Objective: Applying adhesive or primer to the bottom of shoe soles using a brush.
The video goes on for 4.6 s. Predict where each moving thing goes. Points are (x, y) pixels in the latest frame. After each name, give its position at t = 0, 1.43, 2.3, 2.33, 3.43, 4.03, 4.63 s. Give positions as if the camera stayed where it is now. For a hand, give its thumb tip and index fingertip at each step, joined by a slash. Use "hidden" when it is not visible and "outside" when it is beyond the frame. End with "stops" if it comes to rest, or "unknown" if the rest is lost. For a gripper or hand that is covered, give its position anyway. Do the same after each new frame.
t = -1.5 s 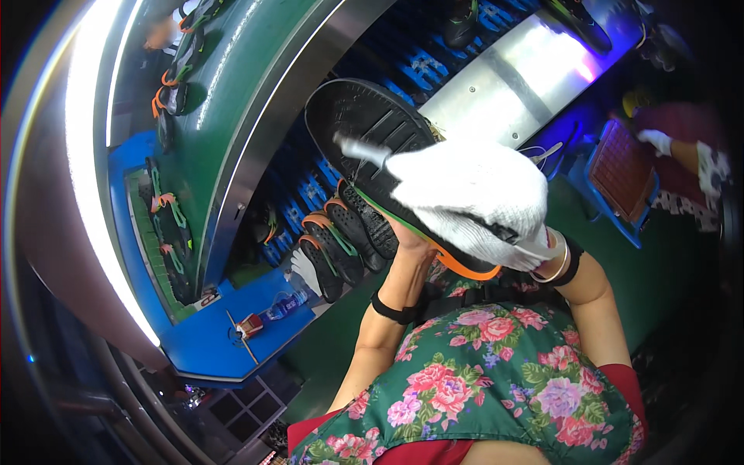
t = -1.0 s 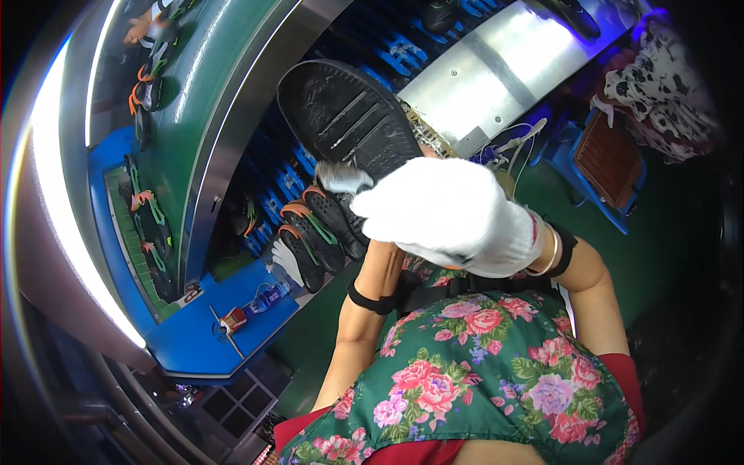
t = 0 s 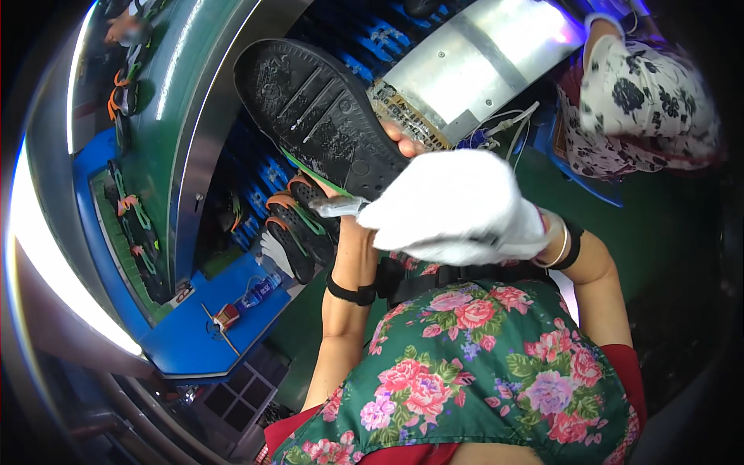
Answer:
adhesive brush with black handle: (378, 213) (418, 186) (431, 173) (434, 176) (442, 194) (455, 186) (471, 180)
black sole with orange and green trim: (331, 137) (308, 121) (305, 98) (308, 97) (326, 102) (348, 85) (348, 80)
left hand: (294, 160)/(391, 133) (280, 133)/(357, 100) (265, 139)/(350, 87) (268, 134)/(353, 86) (283, 123)/(374, 85) (314, 115)/(406, 86) (295, 106)/(401, 76)
right hand: (400, 234)/(380, 220) (438, 216)/(427, 205) (454, 206)/(449, 194) (456, 206)/(451, 194) (469, 228)/(460, 222) (475, 211)/(473, 203) (492, 211)/(492, 204)

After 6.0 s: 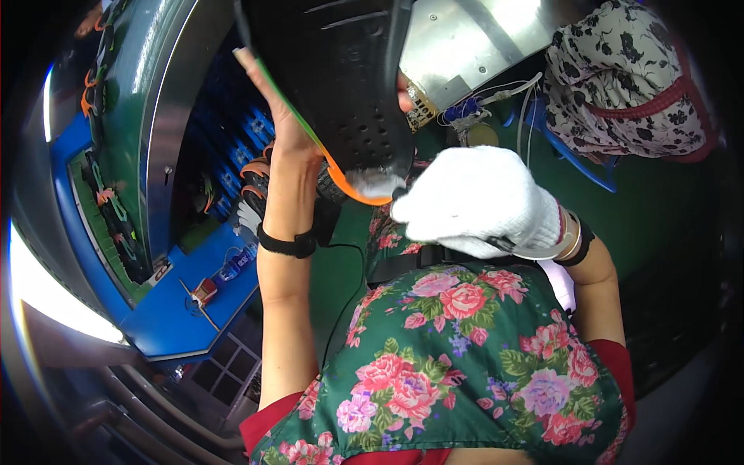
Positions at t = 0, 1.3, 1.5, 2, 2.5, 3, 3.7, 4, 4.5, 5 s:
adhesive brush with black handle: (413, 201) (430, 114) (446, 79) (436, 116) (398, 56) (326, 5) (345, 56) (356, 64) (349, 160) (378, 125)
black sole with orange and green trim: (337, 70) (375, 97) (380, 102) (371, 82) (360, 81) (341, 88) (308, 70) (291, 71) (271, 63) (270, 65)
left hand: (232, 67)/(374, 37) (326, 58)/(406, 71) (350, 89)/(409, 88) (305, 111)/(356, 83) (309, 105)/(389, 60) (308, 115)/(376, 74) (281, 94)/(333, 56) (263, 99)/(309, 33) (249, 88)/(310, 19) (252, 79)/(329, 18)
right hand: (431, 227)/(418, 225) (456, 142)/(448, 132) (457, 97)/(442, 77) (447, 151)/(435, 129) (439, 123)/(396, 92) (355, 56)/(318, 28) (379, 113)/(342, 93) (388, 122)/(360, 100) (374, 203)/(343, 191) (398, 169)/(384, 152)

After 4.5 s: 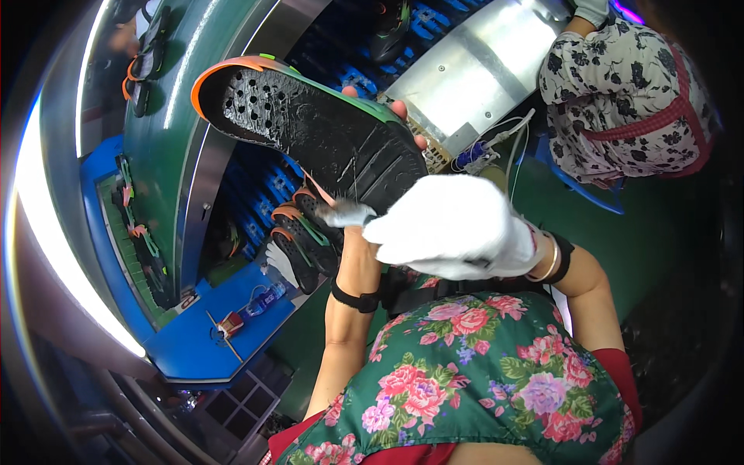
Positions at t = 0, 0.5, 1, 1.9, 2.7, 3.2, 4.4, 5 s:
adhesive brush with black handle: (386, 226) (408, 197) (415, 245) (426, 225) (423, 182) (477, 93) (509, 190) (538, 148)
black sole with orange and green trim: (316, 130) (315, 133) (332, 127) (409, 108) (373, 97) (415, 139) (300, 144) outside
left hand: (298, 151)/(348, 91) (300, 142)/(365, 93) (285, 149)/(387, 95) (334, 116)/(374, 107) (315, 116)/(375, 99) (374, 148)/(435, 128) (241, 194)/(318, 115) (217, 52)/(245, 31)
right hand: (404, 258)/(382, 251) (423, 231)/(412, 220) (439, 264)/(429, 251) (442, 269)/(421, 254) (427, 207)/(421, 200) (458, 135)/(442, 114) (521, 187)/(519, 181) (553, 158)/(551, 141)

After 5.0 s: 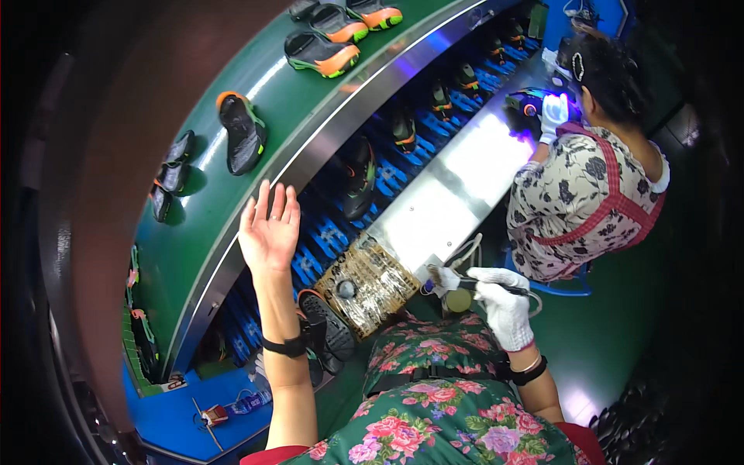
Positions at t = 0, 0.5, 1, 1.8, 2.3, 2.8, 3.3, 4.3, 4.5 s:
adhesive brush with black handle: (471, 284) (456, 284) (459, 296) (472, 288) (473, 286) (487, 282) (502, 290) (416, 286) (391, 292)
black sole with orange and green trim: (242, 133) (241, 133) (224, 173) (219, 172) (218, 181) stops
black sole with orange and green trim: (321, 53) (321, 53) (321, 53) (321, 53) (321, 53) (331, 52) (369, 21) (329, 250) (358, 286)
left hand: (241, 196)/(261, 180) (258, 154)/(198, 153) (241, 199)/(184, 206) (250, 198)/(233, 185) (324, 144)/(289, 119) (370, 65)/(344, 63) (373, 25)/(369, 28) (342, 264)/(354, 240) (358, 303)/(376, 269)
right hand: (483, 289)/(480, 277) (467, 287)/(463, 275) (470, 299)/(466, 289) (484, 292)/(482, 279) (484, 291)/(484, 279) (499, 288)/(498, 276) (512, 298)/(516, 286) (432, 294)/(431, 282) (405, 306)/(400, 297)

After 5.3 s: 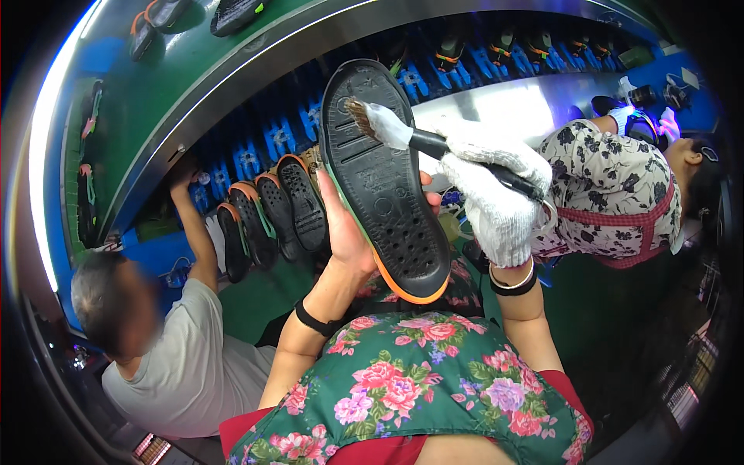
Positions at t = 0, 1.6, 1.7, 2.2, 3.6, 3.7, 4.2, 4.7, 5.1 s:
adhesive brush with black handle: (432, 145) hidden (382, 163) (443, 168) (442, 178) (450, 178) (466, 172) (446, 174) (443, 181)
black sole with orange and green trim: (238, 12) (238, 12) (238, 12) (238, 12) (238, 12) (238, 12) (230, 4) (187, 47) (179, 29)
black sole with orange and green trim: (384, 183) (368, 216) (372, 224) (412, 214) (415, 215) (423, 213) (443, 208) (423, 212) (419, 216)
left hand: (313, 173)/(412, 160) (318, 199)/(392, 184) (318, 207)/(391, 192) (353, 180)/(436, 185) unknown
right hand: (447, 175)/(451, 158) (400, 150)/(396, 140) (413, 170)/(411, 161) (456, 178)/(446, 161) (457, 186)/(446, 164) (462, 182)/(444, 162) (481, 186)/(475, 161) (468, 186)/(457, 165) (462, 189)/(454, 170)

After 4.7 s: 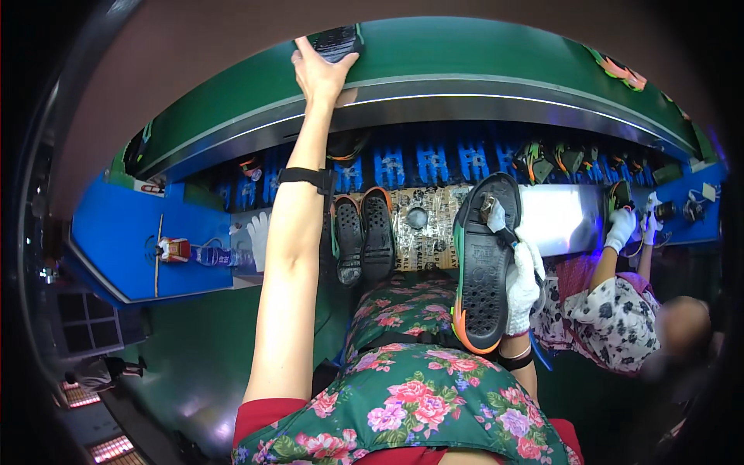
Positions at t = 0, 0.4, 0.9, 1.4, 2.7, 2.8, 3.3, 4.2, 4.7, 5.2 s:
adhesive brush with black handle: (508, 237) (504, 242) (481, 235) (448, 237) (458, 221) (490, 198) (466, 217) (474, 224) (454, 261) (466, 250)
black sole with orange and green trim: (335, 44) (337, 24) (349, 41) stops
black sole with orange and green trim: (485, 263) (481, 265) (452, 256) (414, 260) (445, 237) (443, 240) (432, 237) (417, 227) (433, 220) (424, 210)
left hand: (354, 58)/(287, 28) (350, 52)/(281, 23) (380, 202)/(410, 194) (365, 224)/(425, 229) (390, 220)/(445, 213) (394, 218)/(444, 211) (391, 219)/(442, 218) (375, 209)/(431, 210) (390, 197)/(462, 220) (379, 185)/(455, 204)
right hand: (524, 249)/(517, 232) (518, 251)/(515, 235) (489, 246)/(488, 227) (445, 261)/(452, 238) (481, 245)/(484, 226) (483, 249)/(486, 228) (456, 249)/(457, 228) (472, 261)/(474, 237) (454, 288)/(452, 271) (467, 280)/(466, 265)

